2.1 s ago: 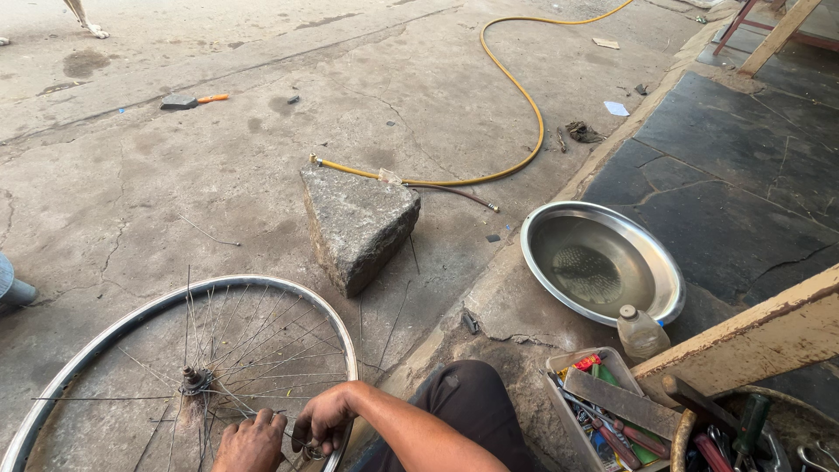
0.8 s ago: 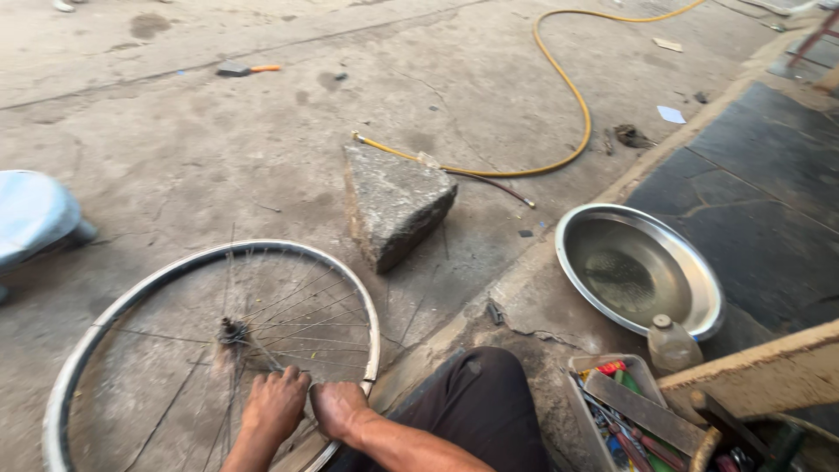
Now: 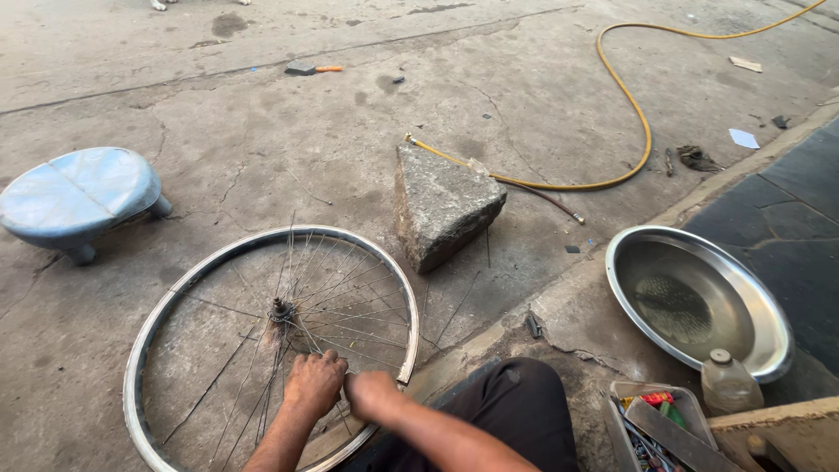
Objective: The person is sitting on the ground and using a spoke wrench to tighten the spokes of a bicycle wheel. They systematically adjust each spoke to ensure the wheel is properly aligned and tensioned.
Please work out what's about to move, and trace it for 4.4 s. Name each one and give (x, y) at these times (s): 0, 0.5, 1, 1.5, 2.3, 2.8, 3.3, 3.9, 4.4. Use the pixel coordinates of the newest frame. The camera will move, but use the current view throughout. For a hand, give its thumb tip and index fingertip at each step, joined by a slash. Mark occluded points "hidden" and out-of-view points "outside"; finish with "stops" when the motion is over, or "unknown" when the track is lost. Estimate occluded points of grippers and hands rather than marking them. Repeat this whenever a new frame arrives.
round metal spoke wrench: hidden (364, 402) (364, 397) hidden hidden hidden hidden hidden (335, 388)
left hand: (334, 385)/(337, 371) (335, 388)/(340, 371) (340, 378)/(342, 370) (347, 376)/(344, 367) (339, 359)/(287, 321) (331, 365)/(283, 325) (314, 363)/(285, 324) (312, 355)/(308, 329) (332, 358)/(311, 352)
right hand: (354, 404)/(355, 392) (372, 404)/(353, 394) (374, 397)/(352, 393) (361, 398)/(359, 379) (353, 394)/(355, 392) (345, 413)/(367, 407) (355, 407)/(356, 402) (358, 400)/(356, 400) (342, 399)/(343, 398)

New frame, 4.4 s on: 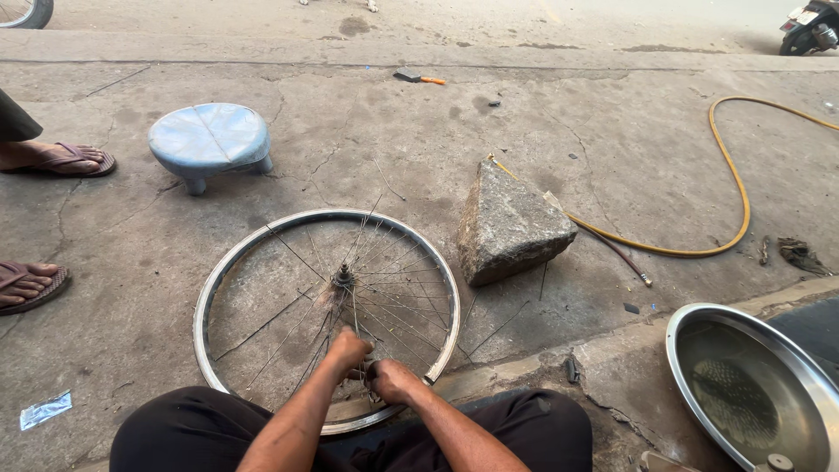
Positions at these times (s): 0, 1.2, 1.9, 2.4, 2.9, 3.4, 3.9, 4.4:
round metal spoke wrench: (366, 372) (369, 393) hidden hidden hidden hidden hidden hidden
left hand: (372, 344)/(353, 333) (365, 348)/(364, 356) (364, 345)/(361, 353) (360, 326)/(353, 336) (348, 382)/(351, 373) (348, 398)/(348, 389) (356, 412)/(347, 402) (359, 414)/(346, 407)
right hand: (370, 385)/(370, 384) (368, 394)/(374, 401) (359, 401)/(369, 395) (362, 410)/(377, 404) (356, 398)/(360, 400) (338, 401)/(358, 407) (350, 390)/(357, 388) (362, 414)/(364, 411)

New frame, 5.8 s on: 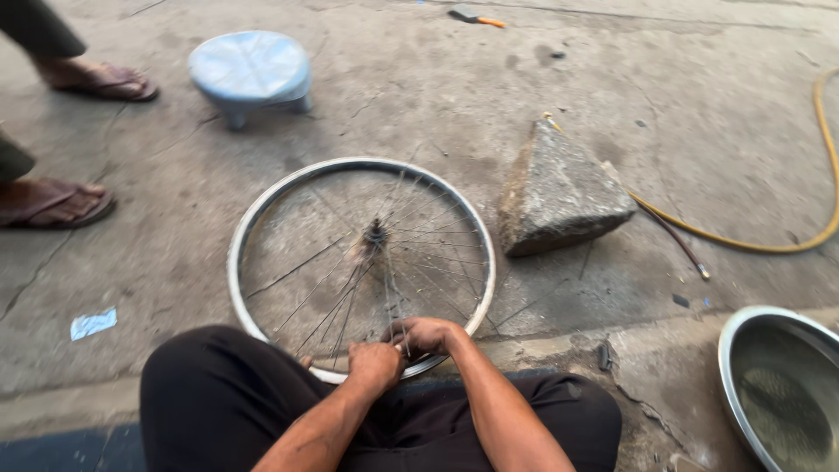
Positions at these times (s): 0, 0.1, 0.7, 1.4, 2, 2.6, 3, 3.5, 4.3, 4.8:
left hand: (391, 362)/(387, 363) (391, 352)/(387, 352) (398, 315)/(393, 318) (404, 308)/(393, 304) stops
right hand: (392, 352)/(382, 343) (395, 354)/(387, 345) (411, 336)/(403, 334) (402, 348)/(397, 349) (397, 355)/(399, 353) (388, 356)/(396, 341) (399, 354)/(390, 339) (404, 353)/(398, 350) (391, 356)/(398, 342) (394, 360)/(404, 342)

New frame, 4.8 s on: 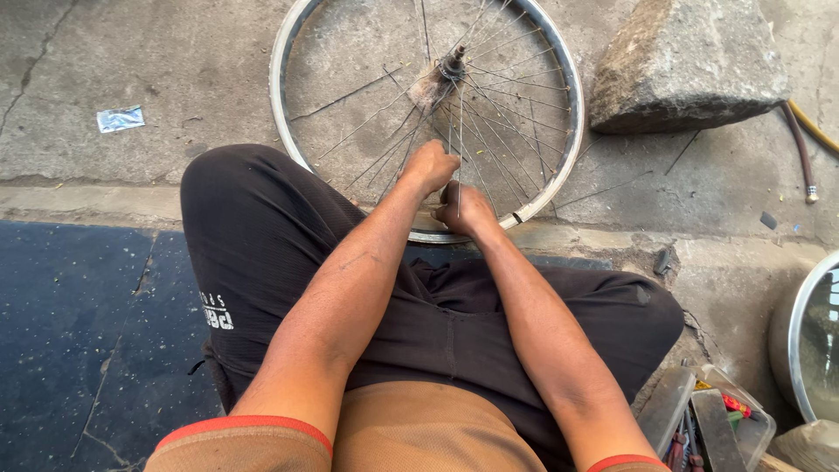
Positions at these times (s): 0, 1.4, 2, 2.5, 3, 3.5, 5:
right hand: (435, 216)/(447, 201) (439, 214)/(448, 200) (431, 216)/(443, 211) (431, 216)/(439, 202) (451, 208)/(437, 195) (440, 207)/(431, 197) (447, 206)/(436, 196)

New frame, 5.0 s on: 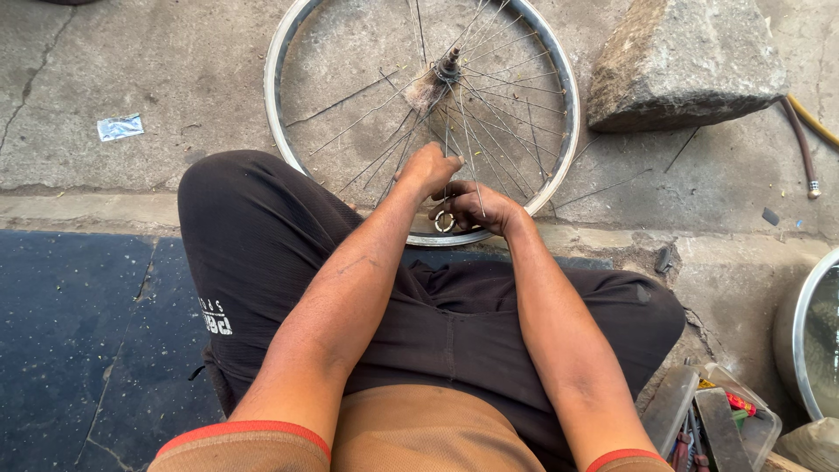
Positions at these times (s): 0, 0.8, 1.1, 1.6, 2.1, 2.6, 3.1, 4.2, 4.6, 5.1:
right hand: (446, 208)/(435, 198) (426, 216)/(434, 206) (428, 215)/(434, 200) (445, 215)/(431, 199) (434, 215)/(436, 200) (423, 222)/(436, 219) (434, 218)/(430, 204) (430, 202)/(446, 207) (439, 206)/(443, 204) (448, 206)/(436, 201)

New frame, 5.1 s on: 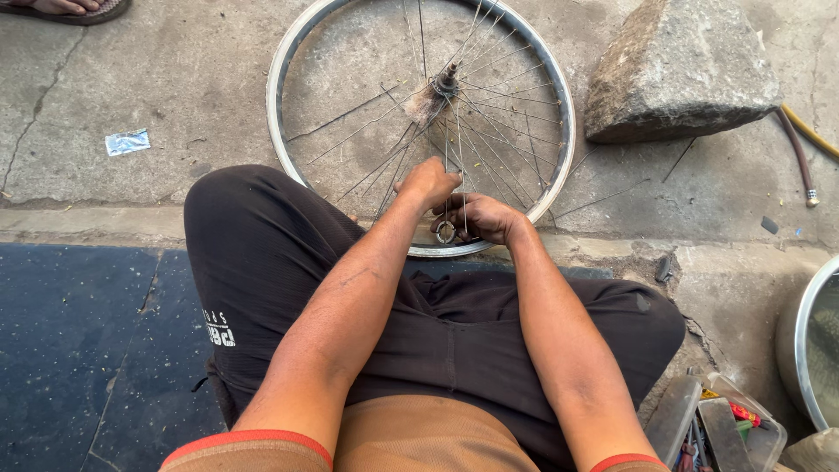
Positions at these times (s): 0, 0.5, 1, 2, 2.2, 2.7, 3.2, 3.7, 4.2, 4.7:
left hand: (458, 178)/(440, 174) (458, 176)/(437, 171) (460, 175)/(439, 171) (464, 170)/(440, 173) (467, 170)/(437, 170) (465, 173)/(435, 168) (470, 168)/(438, 160) (502, 194)/(490, 169) (471, 161)/(451, 149) (462, 162)/(434, 155)
right hand: (448, 217)/(437, 212) (438, 221)/(437, 216) (450, 227)/(432, 211) (444, 228)/(429, 209) (440, 227)/(443, 208) (438, 219)/(436, 205) (438, 222)/(434, 212) (439, 226)/(435, 231) (428, 221)/(433, 206) (437, 223)/(434, 210)

